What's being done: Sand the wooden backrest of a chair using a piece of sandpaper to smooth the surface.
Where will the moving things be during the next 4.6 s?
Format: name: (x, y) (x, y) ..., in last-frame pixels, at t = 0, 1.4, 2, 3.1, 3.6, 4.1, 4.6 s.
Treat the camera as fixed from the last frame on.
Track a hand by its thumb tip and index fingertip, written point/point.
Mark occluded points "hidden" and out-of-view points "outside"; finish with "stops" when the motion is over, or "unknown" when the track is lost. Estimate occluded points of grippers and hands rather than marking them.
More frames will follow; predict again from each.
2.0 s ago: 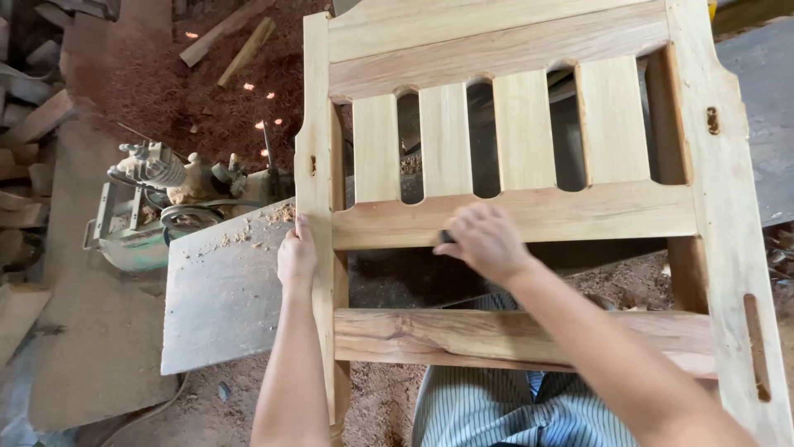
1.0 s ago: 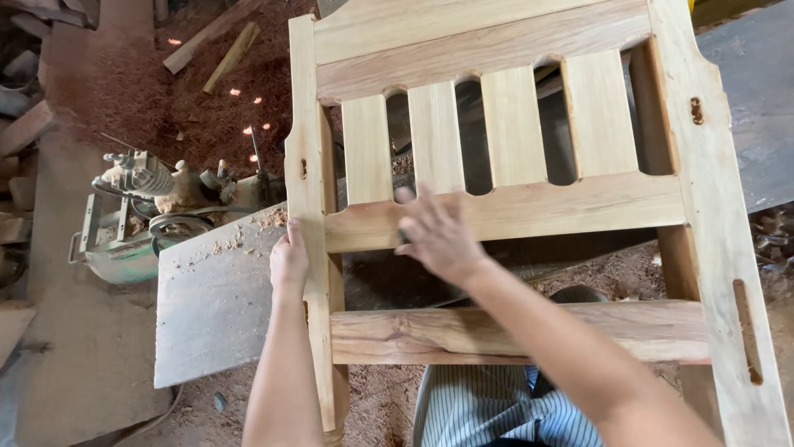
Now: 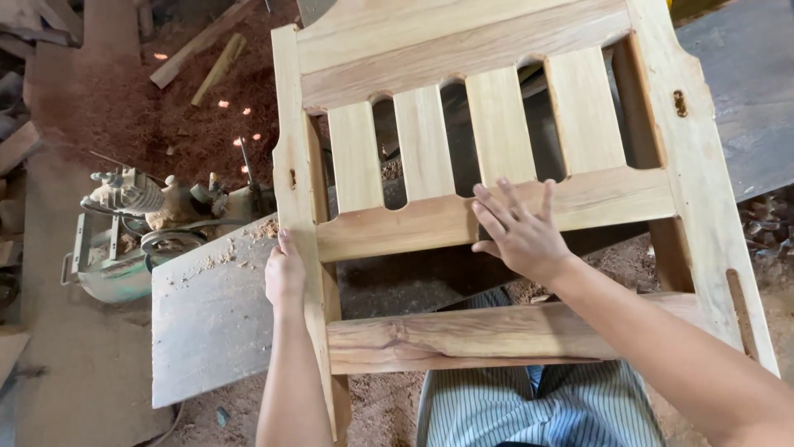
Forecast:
folded dark sandpaper piece: (486, 231) hidden hidden (416, 236) (532, 239) (667, 242) (658, 261)
left hand: (283, 233)/(289, 250) (285, 231)/(290, 245) (283, 232)/(291, 245) (283, 236)/(286, 249) (282, 234)/(289, 248) (447, 229)/(414, 193) (436, 277)/(387, 251)
right hand: (471, 248)/(471, 196) (432, 254)/(424, 217) (354, 253)/(318, 237) (410, 251)/(403, 202) (404, 256)/(390, 213) (665, 232)/(681, 232) (649, 258)/(675, 255)

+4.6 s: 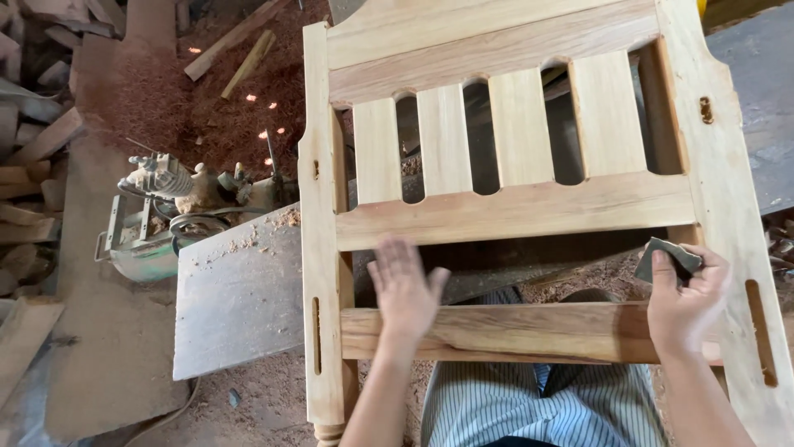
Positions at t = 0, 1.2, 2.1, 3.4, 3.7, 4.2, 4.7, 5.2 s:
folded dark sandpaper piece: (666, 261) (358, 241) (438, 234) (388, 241) (534, 229) (368, 243) (703, 197) outside
left hand: (444, 262)/(398, 235) (425, 292)/(417, 310) (424, 294)/(418, 313) (428, 292)/(421, 313) (428, 293)/(422, 313) (428, 293)/(422, 306) (430, 296)/(421, 315) (517, 240)/(540, 203)
right hand: (658, 258)/(685, 256) (363, 254)/(348, 218) (434, 252)/(424, 211) (389, 256)/(375, 217) (522, 246)/(514, 206) (372, 257)/(360, 218) (712, 204)/(719, 195) outside

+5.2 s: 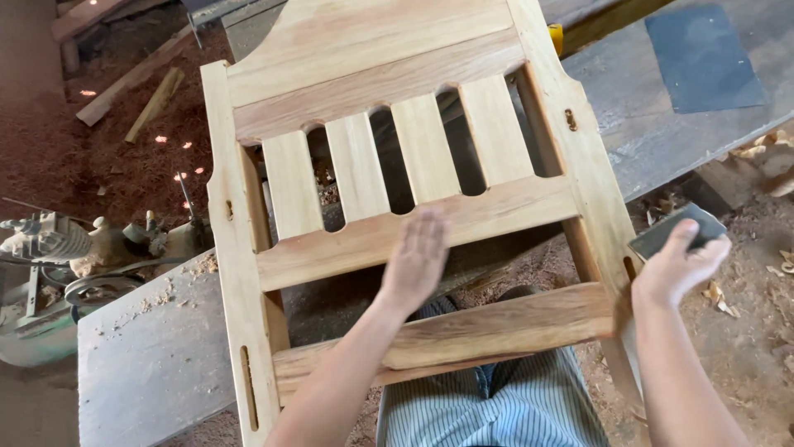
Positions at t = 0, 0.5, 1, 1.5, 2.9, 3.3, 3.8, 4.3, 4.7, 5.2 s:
folded dark sandpaper piece: (675, 232) (673, 224) (634, 231) (482, 234) hidden hidden hidden hidden (376, 264) hidden
left hand: (432, 252)/(446, 216) (523, 268)/(540, 252) (289, 284)/(273, 245) (213, 295)/(222, 297) (220, 289)/(233, 302) (217, 293)/(230, 303) (213, 294)/(230, 307) (216, 291)/(230, 300) stops
right hand: (693, 230)/(697, 237) (670, 219)/(684, 225) (632, 224)/(645, 226) (488, 249)/(472, 216) (278, 285)/(246, 263) (333, 284)/(312, 245) (338, 279)/(309, 247) (273, 293)/(239, 271) (382, 266)/(357, 237) (281, 287)/(237, 268)

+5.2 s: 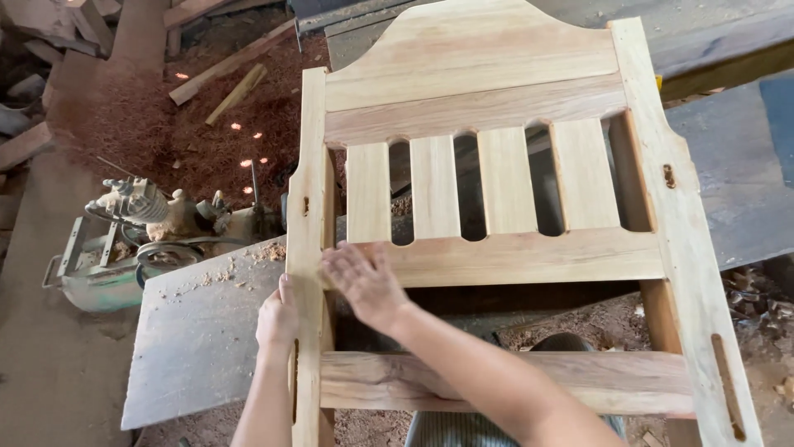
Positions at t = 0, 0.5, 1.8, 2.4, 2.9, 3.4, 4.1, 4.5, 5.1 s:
folded dark sandpaper piece: hidden hidden hidden hidden hidden hidden (462, 277) (505, 274) (571, 271)
right hand: (351, 286)/(316, 259) (473, 280)/(465, 248) (354, 293)/(343, 251) (361, 295)/(311, 268) (397, 276)/(363, 266) (448, 285)/(435, 267) (482, 279)/(453, 262) (347, 290)/(319, 263) (583, 280)/(561, 250)

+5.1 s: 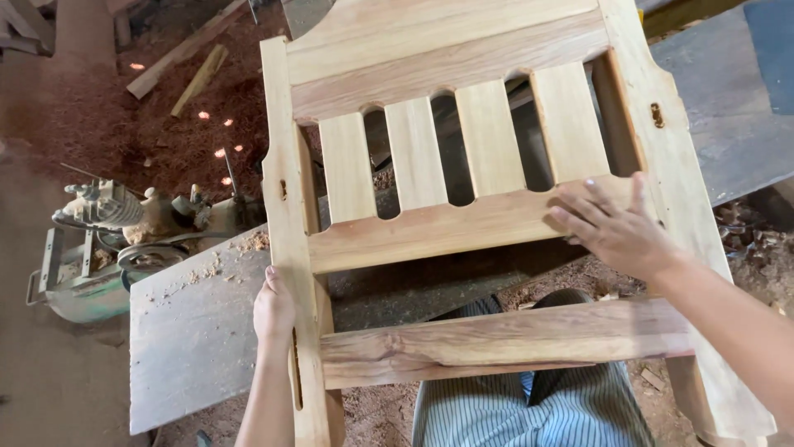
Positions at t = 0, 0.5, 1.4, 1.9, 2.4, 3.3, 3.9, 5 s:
folded dark sandpaper piece: (564, 226) (639, 242) (775, 273) (764, 278) (762, 278) (739, 283) (733, 279) (678, 240)
left hand: (269, 268)/(278, 279) (264, 271)/(273, 281) (554, 248)/(583, 211) (562, 242)/(545, 195) (393, 249)/(346, 244) (658, 286)/(646, 220) (372, 262)/(319, 256) (484, 232)/(446, 204)
right hand: (577, 234)/(553, 206) (360, 265)/(321, 246) outside outside (791, 273)/outside (774, 279)/(775, 269) (758, 282)/(739, 282) (660, 258)/(675, 245)

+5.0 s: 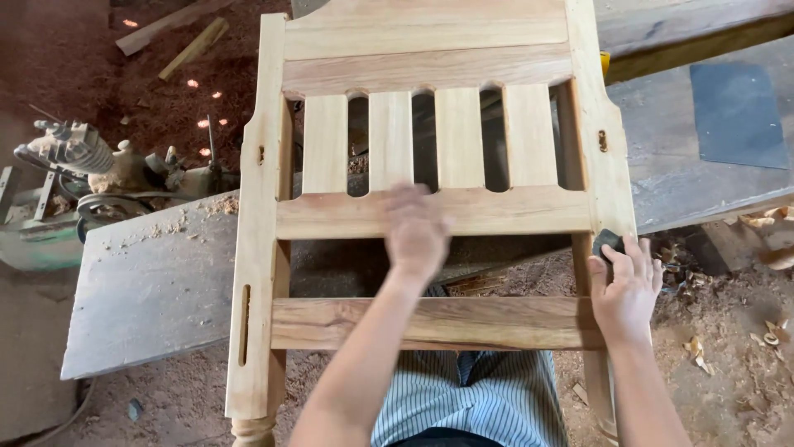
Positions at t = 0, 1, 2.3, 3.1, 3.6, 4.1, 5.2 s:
folded dark sandpaper piece: (608, 246) (400, 219) hidden (278, 203) (362, 224) (301, 220) (265, 223)
left hand: (442, 213)/(413, 183) (225, 201)/(227, 207) (222, 197)/(241, 218) stops
right hand: (591, 261)/(606, 251) (394, 232)/(393, 197) (274, 222)/(255, 206) (269, 213)/(266, 184) (354, 235)/(363, 217) (298, 231)/(295, 209) (265, 230)/(260, 213)

